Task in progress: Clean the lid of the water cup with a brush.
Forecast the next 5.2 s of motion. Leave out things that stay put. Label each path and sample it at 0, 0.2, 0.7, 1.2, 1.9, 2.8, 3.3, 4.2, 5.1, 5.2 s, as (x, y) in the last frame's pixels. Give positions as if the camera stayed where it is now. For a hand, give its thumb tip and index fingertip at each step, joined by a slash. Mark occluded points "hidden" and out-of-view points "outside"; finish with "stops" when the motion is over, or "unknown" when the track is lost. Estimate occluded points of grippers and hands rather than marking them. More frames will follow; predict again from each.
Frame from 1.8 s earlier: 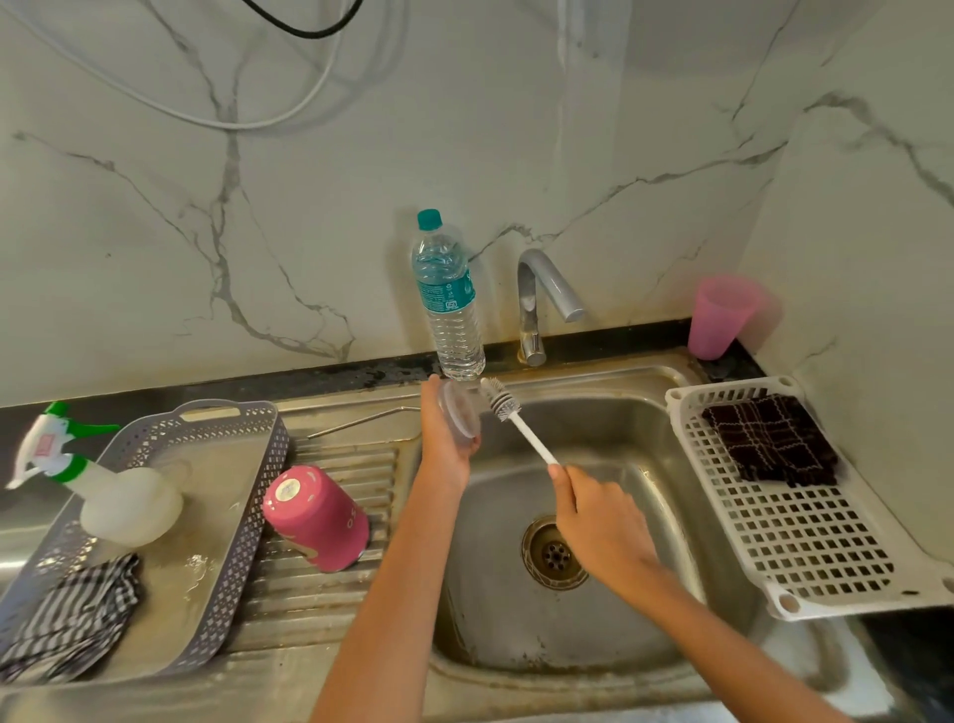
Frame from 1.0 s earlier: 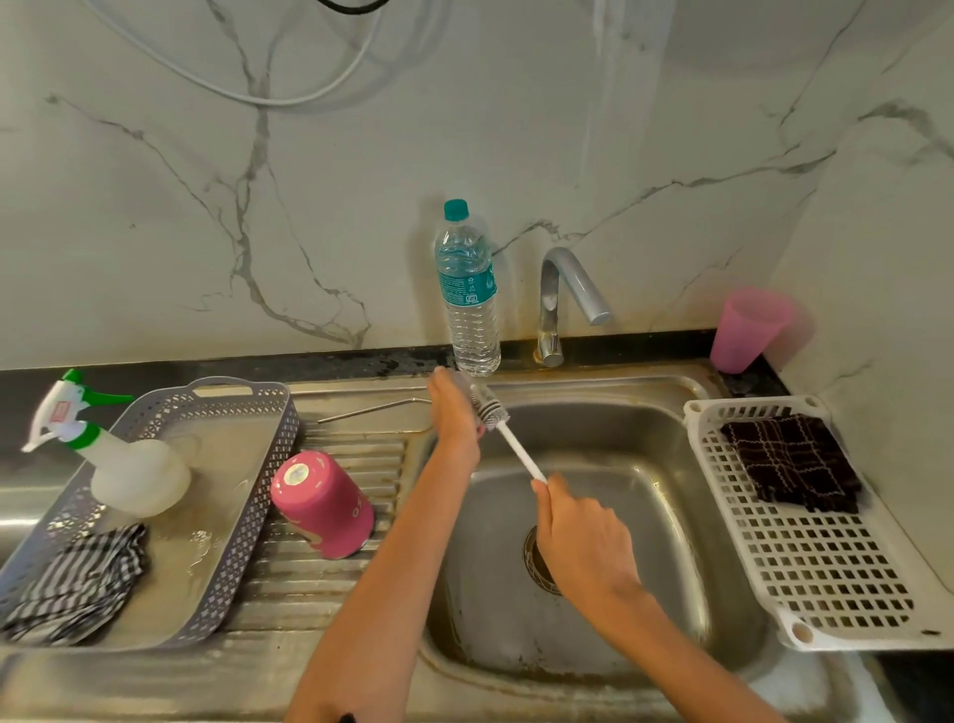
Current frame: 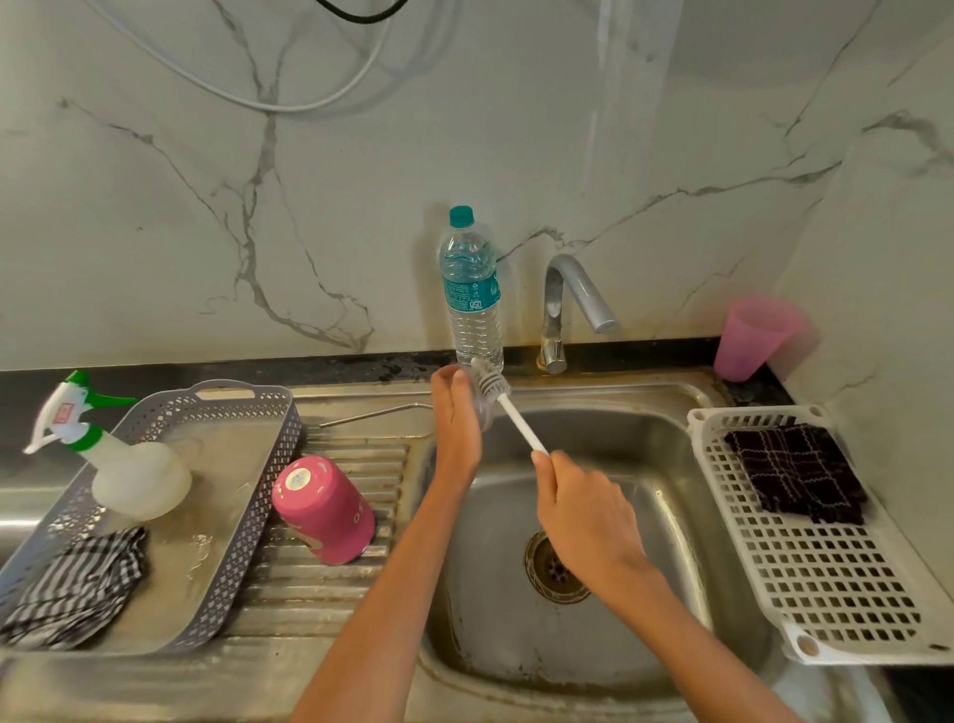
clear round plastic lid: (477, 398) (467, 394) (484, 410) (474, 396) (487, 418) (457, 414) (487, 402) (496, 401) (476, 418) (485, 425)
white and grey bottle brush: (556, 473) (548, 477) (548, 475) (551, 477) (565, 468) (552, 505) (568, 501) (564, 454) (579, 499) (582, 504)
left hand: (463, 375)/(469, 370) (449, 367)/(460, 370) (465, 376)/(497, 389) (456, 373)/(468, 371) (480, 386)/(493, 392) (439, 390)/(453, 384) (467, 374)/(479, 371) (479, 367)/(500, 369) (457, 384)/(491, 401) (461, 392)/(496, 409)
right hand: (540, 451)/(545, 484) (531, 462)/(538, 488) (530, 462)/(537, 476) (534, 456)/(539, 492) (552, 442)/(557, 480) (540, 479)/(544, 523) (536, 435)/(531, 471) (545, 425)/(540, 456) (543, 481)/(563, 500) (544, 485)/(563, 504)

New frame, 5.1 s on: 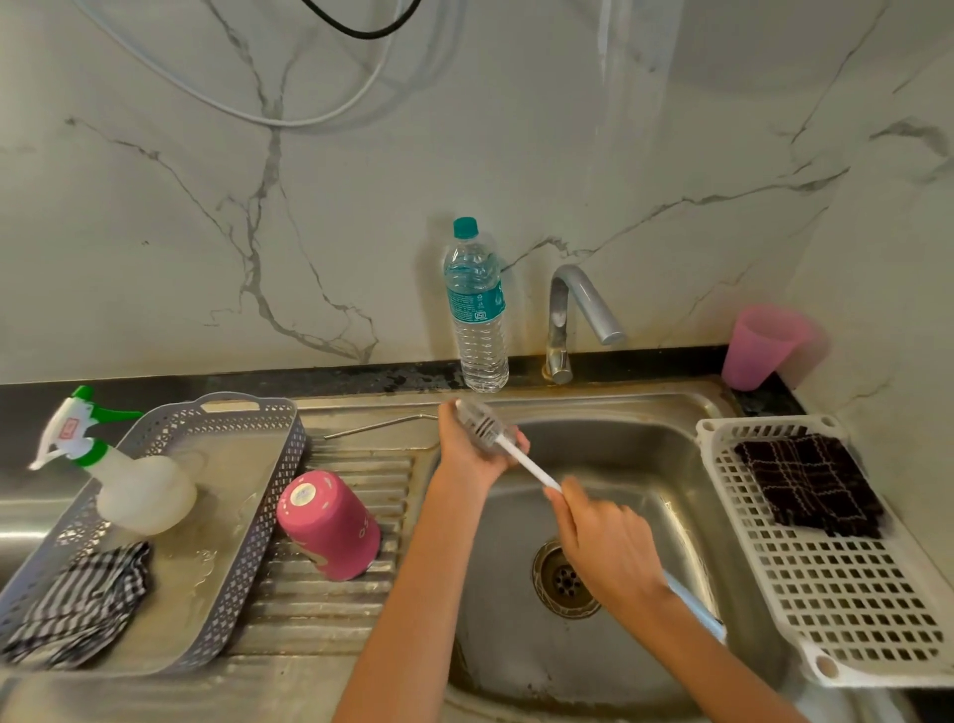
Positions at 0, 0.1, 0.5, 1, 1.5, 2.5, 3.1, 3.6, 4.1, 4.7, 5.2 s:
clear round plastic lid: (481, 429) (491, 437) (511, 446) (477, 434) (484, 437) (493, 448) (486, 460) (487, 455) (492, 436) (498, 437) (499, 427)
white and grey bottle brush: (587, 513) (590, 518) (575, 510) (591, 527) (579, 522) (567, 524) (573, 511) (569, 546) (578, 521) (569, 505) (574, 493)
left hand: (462, 395)/(497, 413) (467, 404)/(502, 420) (471, 411)/(517, 428) (452, 405)/(485, 417) (456, 409)/(493, 422) (455, 417)/(505, 435) (475, 424)/(483, 439) (468, 419)/(486, 439) (461, 417)/(488, 419) (462, 415)/(488, 417) (466, 408)/(495, 409)
right hand: (550, 495)/(571, 513) (551, 499)/(571, 518) (540, 485)/(549, 481) (563, 499)/(581, 532) (550, 502)/(569, 523) (534, 498)/(543, 506) (555, 494)/(564, 529) (555, 525)/(558, 561) (557, 503)/(566, 529) (549, 491)/(559, 512) (551, 477)/(562, 502)

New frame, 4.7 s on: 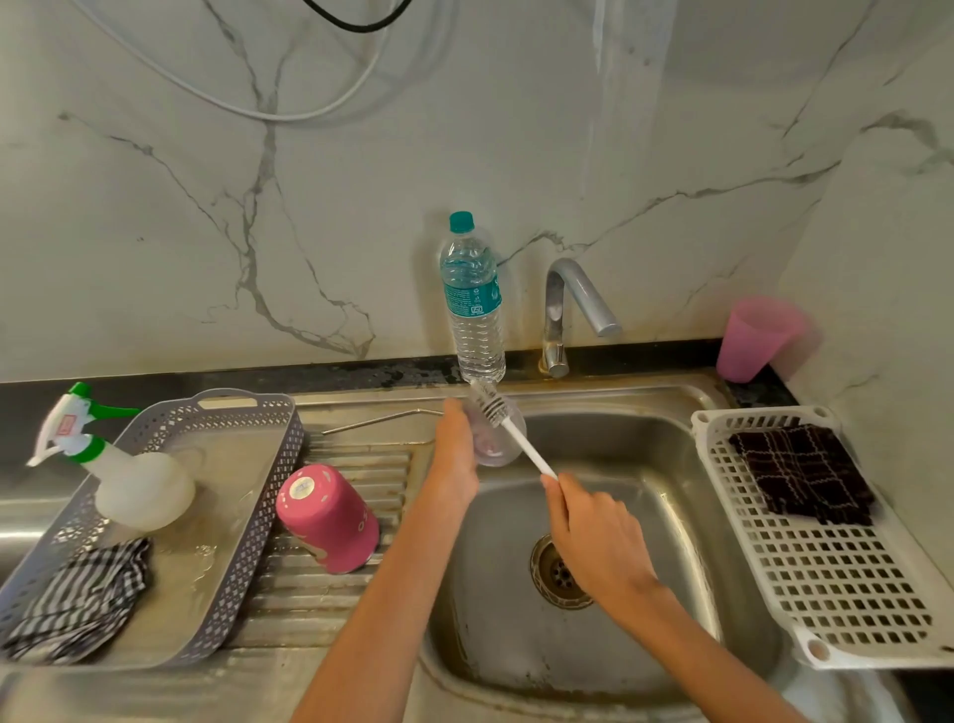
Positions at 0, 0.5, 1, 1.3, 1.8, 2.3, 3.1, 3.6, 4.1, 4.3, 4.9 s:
clear round plastic lid: (495, 429) (496, 420) (472, 391) (496, 404) (469, 378) (494, 400) (460, 390) (474, 403) (449, 412) (459, 421) (363, 439)
white and grey bottle brush: (566, 495) (570, 484) (566, 484) (564, 474) (555, 486) (572, 459) (561, 507) (559, 479) (533, 497) (543, 477) (547, 494)
left hand: (459, 408)/(485, 410) (464, 402)/(492, 402) (439, 377)/(468, 376) (464, 395)/(491, 389) (442, 373)/(463, 367) (457, 388)/(479, 382) (434, 376)/(459, 374) (455, 382)/(476, 398) (426, 388)/(451, 398) (450, 398)/(462, 419) (393, 427)/(381, 424)
right hand: (546, 481)/(557, 503) (548, 468)/(560, 492) (543, 465)/(557, 489) (542, 444)/(543, 471) (539, 456)/(537, 492) (556, 431)/(554, 469) (544, 495)/(550, 508) (539, 462)/(543, 495) (518, 479)/(524, 513) (525, 456)/(533, 496) (536, 476)/(548, 520)

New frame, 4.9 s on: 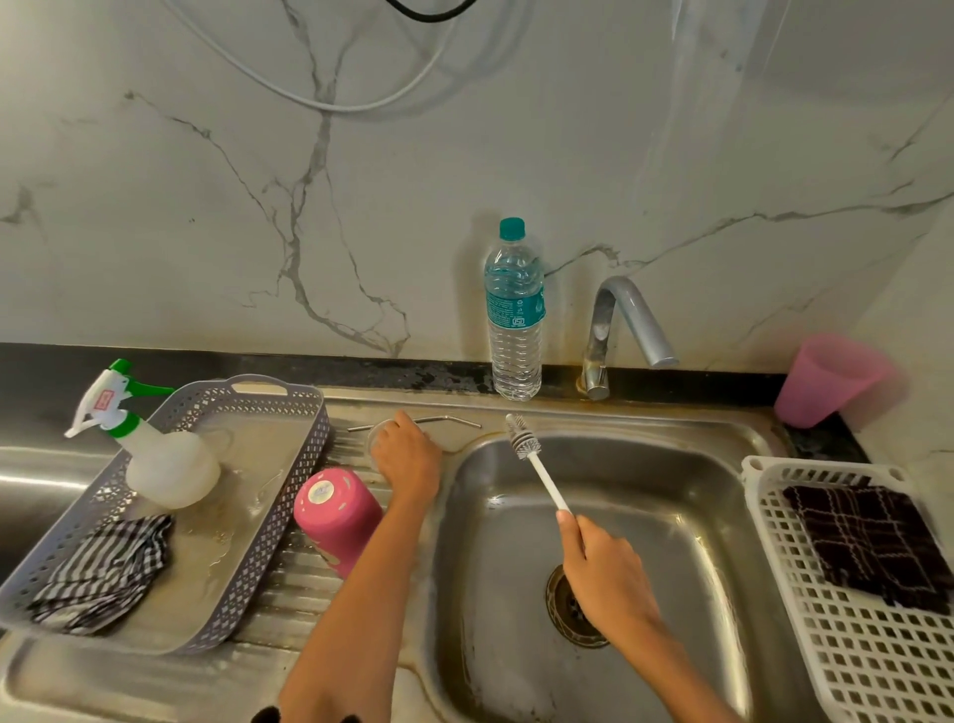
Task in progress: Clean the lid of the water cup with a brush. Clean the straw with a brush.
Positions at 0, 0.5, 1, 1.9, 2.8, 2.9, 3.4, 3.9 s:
white and grey bottle brush: (575, 531) (578, 532) (604, 536) (627, 567) (628, 600) (677, 568) (651, 596) (710, 560)
bent metal straw: (417, 420) (417, 420) (417, 420) (503, 439) (548, 496) (539, 502) (572, 501) (584, 513)
left hand: (419, 433)/(407, 429) (438, 420)/(444, 396) (439, 419)/(449, 400) (490, 430)/(486, 430) (499, 491)/(499, 487) (502, 497)/(504, 493) (526, 499)/(524, 496) (538, 505)/(542, 503)
right hand: (565, 510)/(574, 559) (570, 515)/(574, 561) (595, 520)/(593, 562) (611, 546)/(609, 566) (607, 579)/(613, 600) (658, 540)/(658, 561) (633, 578)/(637, 580) (697, 535)/(692, 551)

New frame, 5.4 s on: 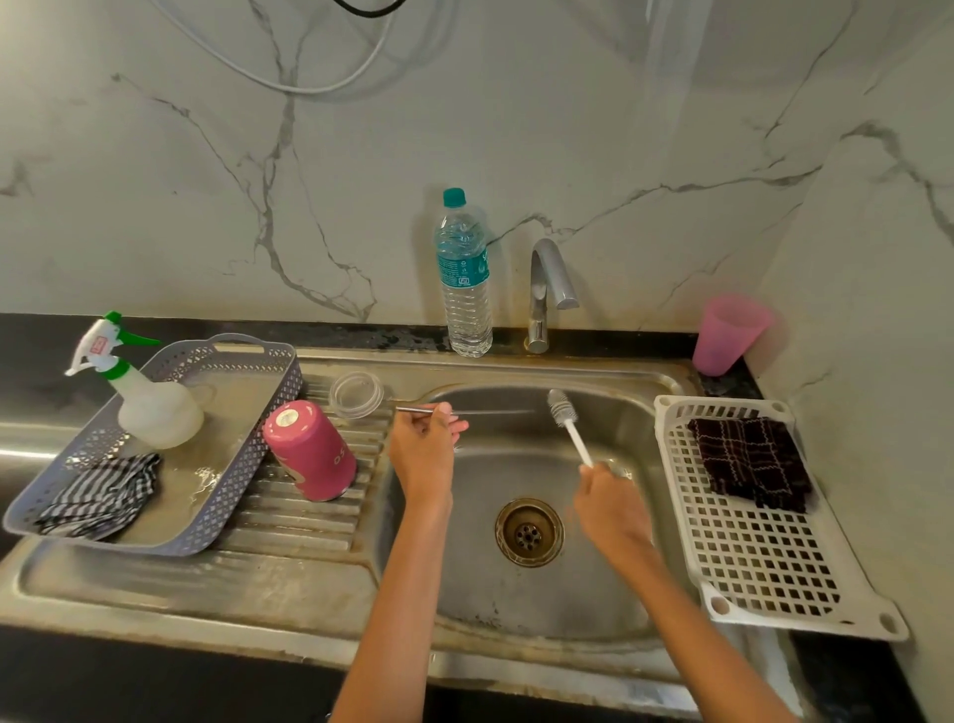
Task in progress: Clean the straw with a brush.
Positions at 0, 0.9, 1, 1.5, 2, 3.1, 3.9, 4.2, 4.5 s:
white and grey bottle brush: (596, 480) (580, 472) (588, 490) (597, 459) (616, 452) (601, 468) (606, 456) (588, 457) (572, 469)
bent metal straw: (464, 413) (475, 447) (478, 435) (450, 445) (453, 440) (454, 436) (452, 433) (449, 436) (445, 437)
left hand: (442, 407)/(440, 405) (489, 414)/(508, 405) (495, 419)/(512, 413) (486, 419)/(488, 412) (490, 421)/(494, 414) (476, 416)/(490, 408) (474, 409)/(491, 403) (473, 414)/(487, 410) (471, 418)/(482, 410)
right hand: (585, 460)/(586, 471) (565, 459)/(570, 475) (560, 462)/(567, 475) (581, 437)/(586, 454) (600, 429)/(604, 443) (586, 444)/(587, 459) (596, 437)/(595, 452) (577, 441)/(579, 459) (557, 454)/(560, 469)

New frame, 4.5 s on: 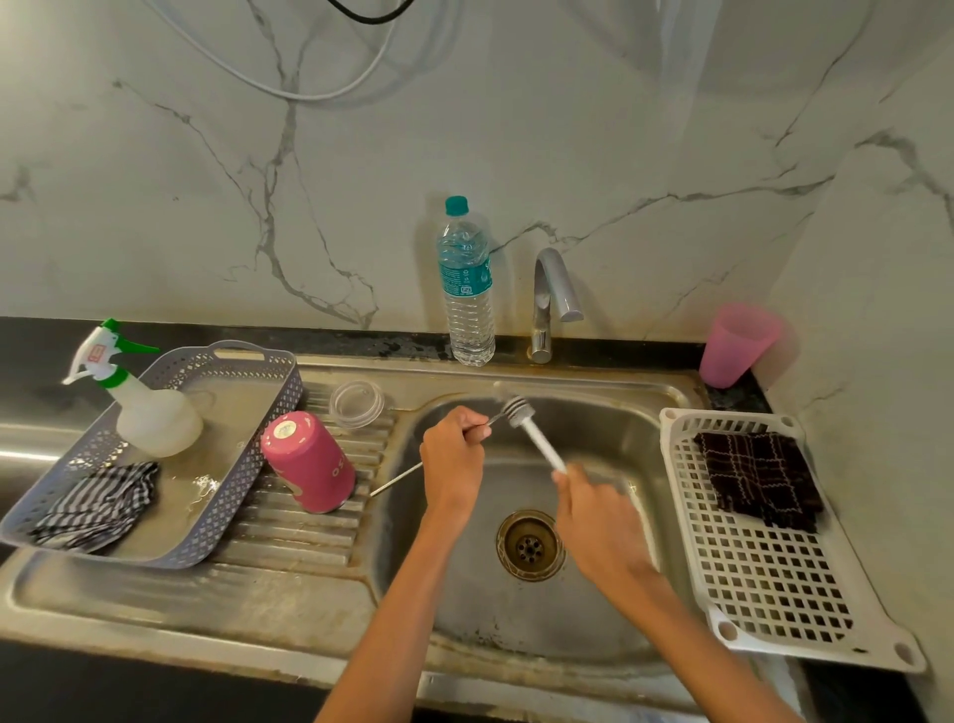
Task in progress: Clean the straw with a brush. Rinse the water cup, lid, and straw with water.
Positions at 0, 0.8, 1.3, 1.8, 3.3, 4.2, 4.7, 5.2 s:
white and grey bottle brush: (575, 486) (539, 497) (547, 502) (558, 512) (565, 513) (728, 330) (881, 180) (773, 258)
bent metal straw: (446, 450) (452, 421) (450, 417) (437, 403) (389, 379) stops
left hand: (472, 430)/(483, 422) (445, 409)/(432, 409) (451, 406)/(439, 407) (432, 396)/(419, 397) (420, 367)/(421, 363) (591, 362)/(590, 369) (621, 363)/(618, 366) (598, 383)/(596, 383)
right hand: (560, 471)/(563, 485) (527, 482)/(530, 501) (538, 487)/(539, 504) (549, 496)/(549, 511) (556, 501)/(552, 494) (685, 356)/(680, 362) (813, 224)/(812, 225) (749, 289)/(759, 288)

